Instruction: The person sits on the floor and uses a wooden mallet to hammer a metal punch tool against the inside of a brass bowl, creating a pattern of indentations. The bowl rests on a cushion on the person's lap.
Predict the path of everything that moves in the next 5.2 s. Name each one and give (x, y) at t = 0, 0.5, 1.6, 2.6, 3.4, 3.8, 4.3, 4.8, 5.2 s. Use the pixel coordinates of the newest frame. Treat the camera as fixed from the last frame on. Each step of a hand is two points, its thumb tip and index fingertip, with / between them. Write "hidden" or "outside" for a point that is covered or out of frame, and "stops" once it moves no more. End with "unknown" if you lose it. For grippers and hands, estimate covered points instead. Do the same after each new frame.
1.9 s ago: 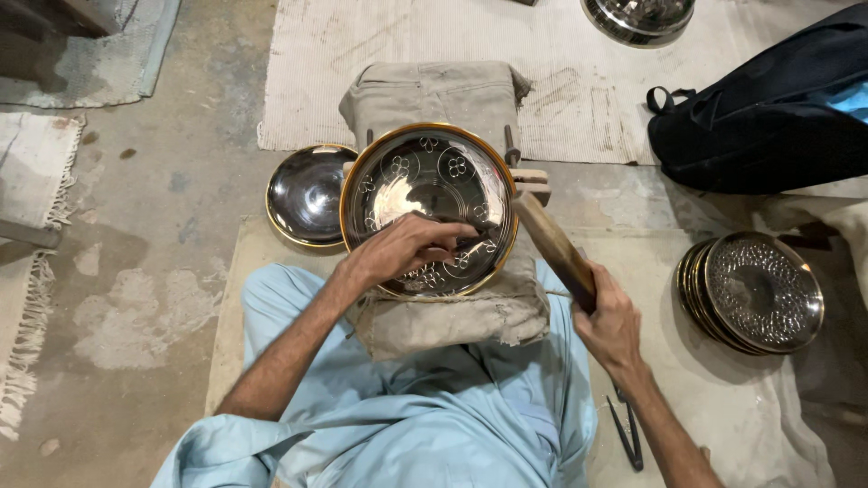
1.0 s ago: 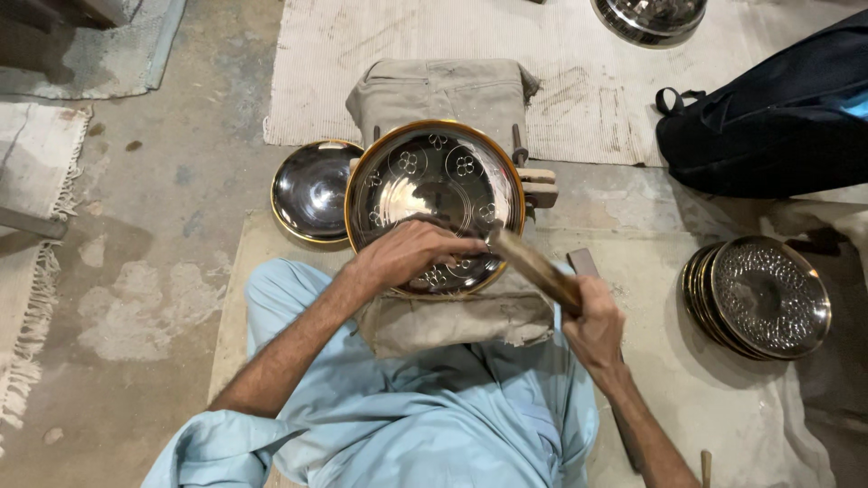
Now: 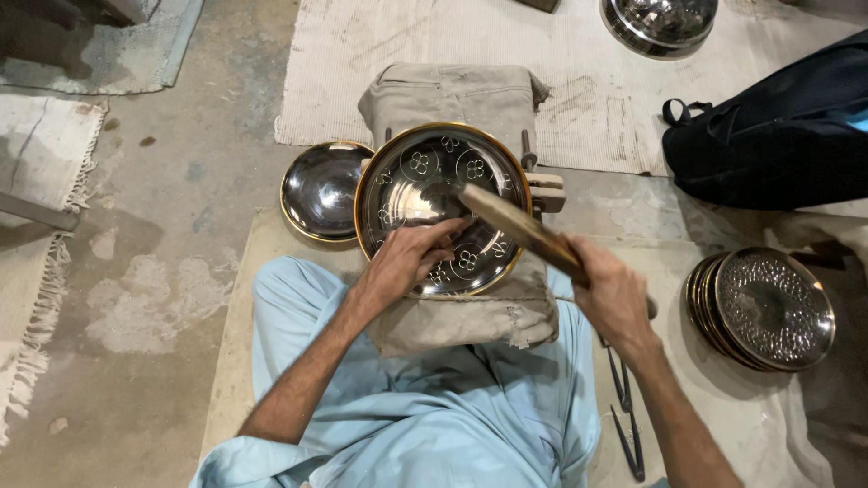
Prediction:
wooden mallet stick: (540, 243) (530, 242) (520, 200) (543, 240) (538, 270) (581, 270) (566, 256) (568, 194) (533, 217)
dark metal punch: (458, 230) (452, 234) (432, 222) (467, 232) (477, 247) (481, 248) (467, 234) (452, 221) (448, 222)
left hand: (452, 254)/(462, 218) (442, 257)/(451, 220) (441, 237)/(429, 201) (456, 255)/(478, 219) (459, 261)/(491, 245) (457, 256)/(487, 239) (451, 251)/(474, 217) (442, 246)/(448, 209) (441, 246)/(445, 209)
right hand: (575, 271)/(571, 238) (571, 271)/(560, 234) (549, 210)/(515, 163) (577, 279)/(581, 247) (566, 299)/(575, 275) (564, 299)/(573, 273) (571, 279)/(570, 248) (562, 249)/(567, 196) (567, 243)/(553, 196)

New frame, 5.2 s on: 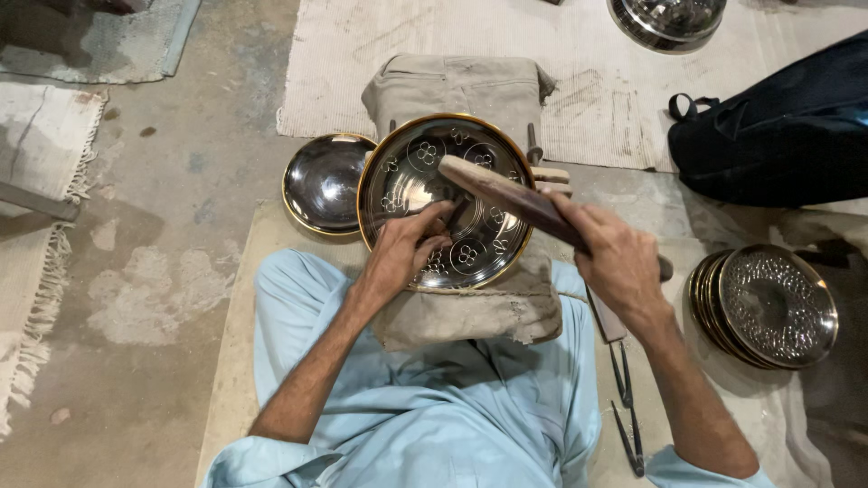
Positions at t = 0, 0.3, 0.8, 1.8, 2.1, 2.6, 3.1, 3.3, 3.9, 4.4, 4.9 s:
wooden mallet stick: (540, 213) (543, 197) (554, 217) (581, 232) (575, 198) (529, 157) (512, 164) (532, 183) (528, 169) (546, 177) (573, 200)
dark metal punch: (454, 216) (451, 219) (464, 213) (472, 221) (458, 210) (435, 205) (421, 208) (424, 211) (439, 205) (450, 206) (455, 211)
left hand: (447, 240)/(452, 203) (444, 245)/(451, 208) (453, 236)/(466, 198) (454, 242)/(471, 208) (447, 236)/(455, 199) (438, 229)/(431, 196) (437, 226)/(419, 196) (438, 226)/(419, 198) (443, 229)/(436, 195) (447, 233)/(447, 195) (446, 238)/(452, 201)
right hand: (574, 240)/(562, 192) (568, 237)/(568, 190) (570, 269)/(581, 215) (579, 270)/(594, 226) (578, 253)/(583, 197) (562, 215)/(538, 148) (552, 196)/(529, 140) (550, 188)/(510, 147) (565, 207)/(539, 151) (578, 220)/(570, 164) (579, 239)/(580, 193)

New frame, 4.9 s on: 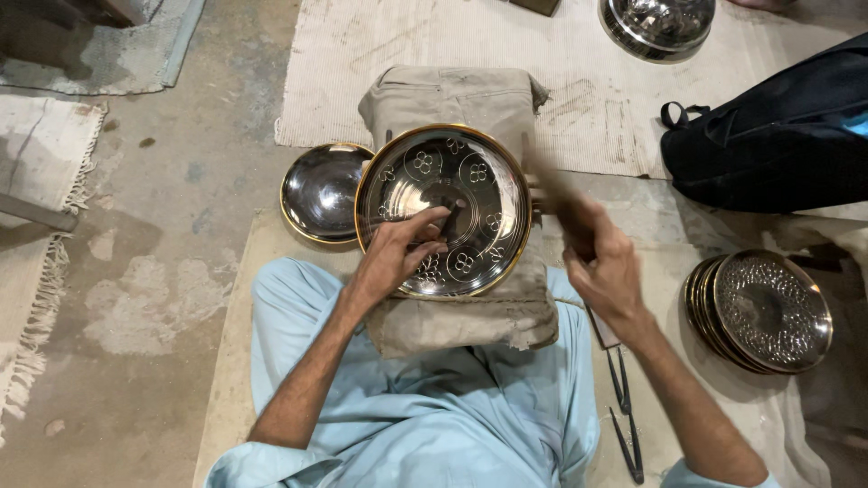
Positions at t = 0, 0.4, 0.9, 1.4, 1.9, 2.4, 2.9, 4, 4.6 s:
wooden mallet stick: (564, 206) (551, 220) (562, 233) (557, 229) (541, 200) (537, 207) (543, 232) (516, 176) (528, 162)
dark metal punch: (449, 218) (460, 221) (468, 230) (444, 215) (435, 215) (444, 216) (459, 224) (403, 214) (401, 210)
left hand: (440, 246)/(446, 209) (449, 242)/(463, 206) (454, 250)/(472, 214) (441, 234)/(447, 198) (444, 237)/(431, 200) (444, 237)/(444, 200) (451, 246)/(462, 208) (421, 232)/(397, 198) (419, 228)/(398, 200)
right hand: (572, 244)/(571, 199) (571, 268)/(578, 215) (578, 264)/(593, 218) (586, 260)/(577, 212) (581, 218)/(546, 170) (572, 221)/(548, 174) (582, 254)/(574, 209) (547, 207)/(530, 156) (534, 180)/(494, 133)

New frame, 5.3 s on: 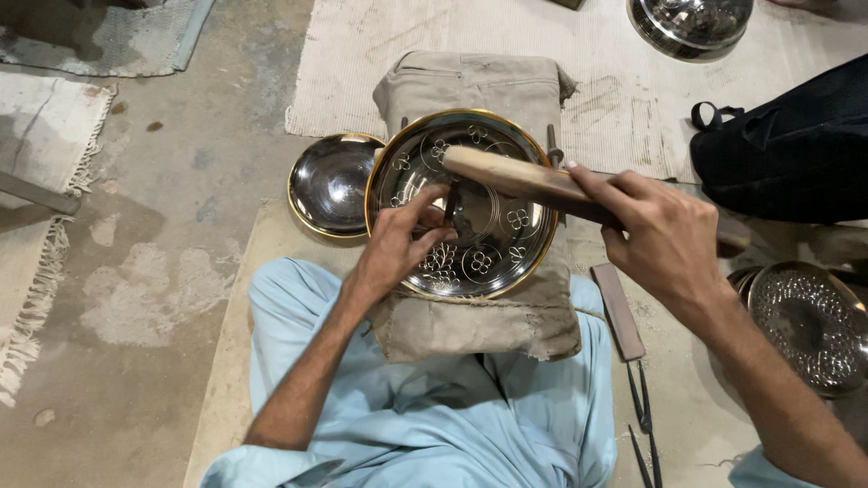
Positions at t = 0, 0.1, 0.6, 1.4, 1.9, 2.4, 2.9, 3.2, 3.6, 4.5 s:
wooden mallet stick: (580, 197) (566, 183) (570, 228) (615, 206) (632, 170) (609, 211) (602, 227) (596, 249) (630, 226) (587, 193)
dark metal punch: (450, 203) (461, 205) (477, 220) (464, 201) (498, 207) (499, 211) (492, 208) (500, 221) (504, 222) (476, 202)
left hand: (449, 234)/(449, 190) (453, 234)/(461, 192) (458, 244)/(486, 206) (461, 228)/(464, 184) (482, 236)/(497, 195) (483, 240)/(499, 197) (481, 239)/(498, 196) (483, 247)/(509, 205) (482, 247)/(505, 206) (476, 235)/(475, 189)
right hand: (608, 223)/(578, 170) (601, 231)/(592, 169) (600, 265)/(607, 218) (601, 251)/(614, 201) (611, 244)/(637, 195) (636, 253)/(641, 199) (637, 278)/(632, 219) (628, 284)/(624, 235) (632, 267)/(647, 219) (627, 231)/(612, 171)

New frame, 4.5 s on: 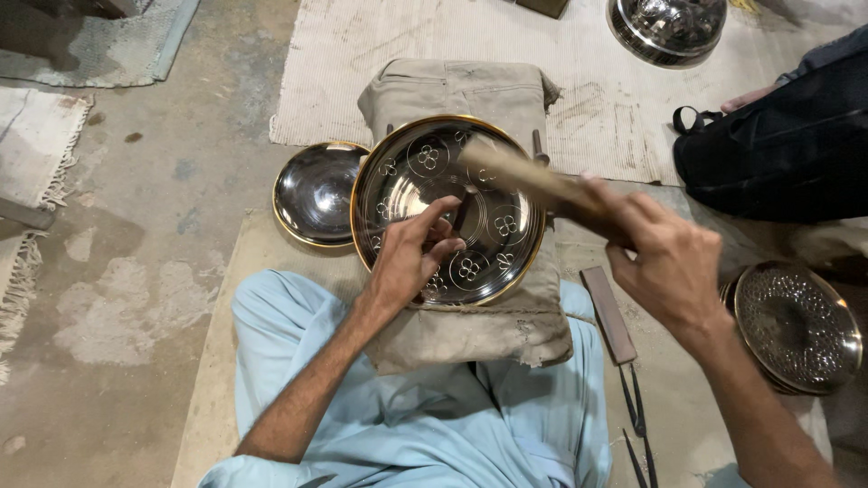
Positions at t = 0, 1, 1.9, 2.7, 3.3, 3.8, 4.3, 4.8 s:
wooden mallet stick: (570, 201) (616, 270) (608, 325) (569, 265) (568, 257) (571, 226) (577, 207) (579, 194)
dark metal punch: (461, 211) (497, 241) (504, 281) (484, 245) (488, 244) (470, 227) (444, 219) (420, 220)
left hand: (462, 244)/(459, 199) (474, 262)/(503, 227) (460, 263)/(509, 266) (463, 263)/(496, 235) (458, 260)/(494, 232) (451, 252)/(472, 210) (447, 244)/(443, 204) (439, 239)/(420, 208)
right hand: (611, 237)/(593, 178) (602, 299)/(616, 254) (591, 294)/(597, 285) (589, 292)/(602, 260) (587, 283)/(600, 248) (592, 258)/(600, 211) (589, 219)/(570, 173) (588, 206)/(548, 166)

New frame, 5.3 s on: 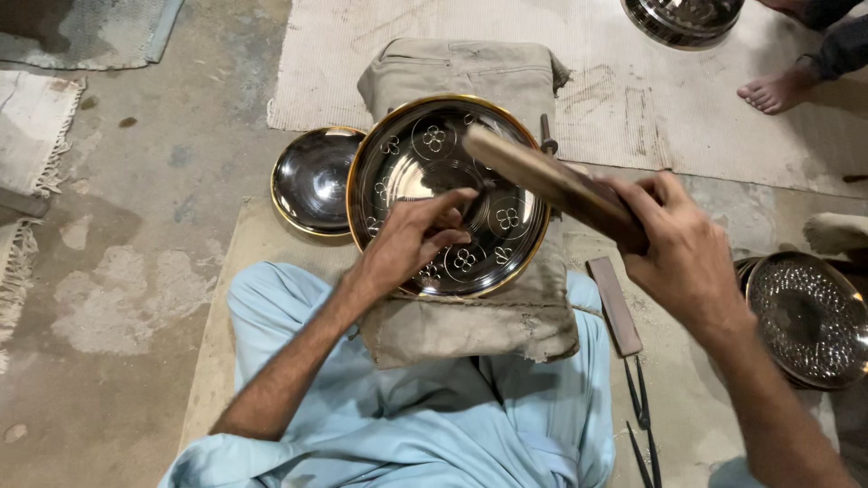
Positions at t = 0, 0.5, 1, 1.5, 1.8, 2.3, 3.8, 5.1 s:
wooden mallet stick: (576, 198) (574, 236) (570, 239) (579, 254) (568, 252) (566, 276) (559, 215) (560, 184)
dark metal punch: (475, 205) (488, 224) (491, 224) (492, 229) (493, 235) (495, 257) (461, 223) (471, 209)
left hand: (466, 234)/(477, 192) (470, 247)/(495, 208) (469, 250)/(495, 211) (468, 250)/(500, 214) (465, 254)/(499, 225) (457, 246)/(499, 244) (450, 246)/(458, 204) (461, 239)/(466, 193)
right hand: (621, 239)/(610, 178) (612, 264)/(617, 235) (602, 267)/(611, 243) (598, 279)/(605, 252) (596, 282)/(602, 262) (596, 291)/(600, 275) (604, 244)/(602, 194) (616, 237)/(608, 179)

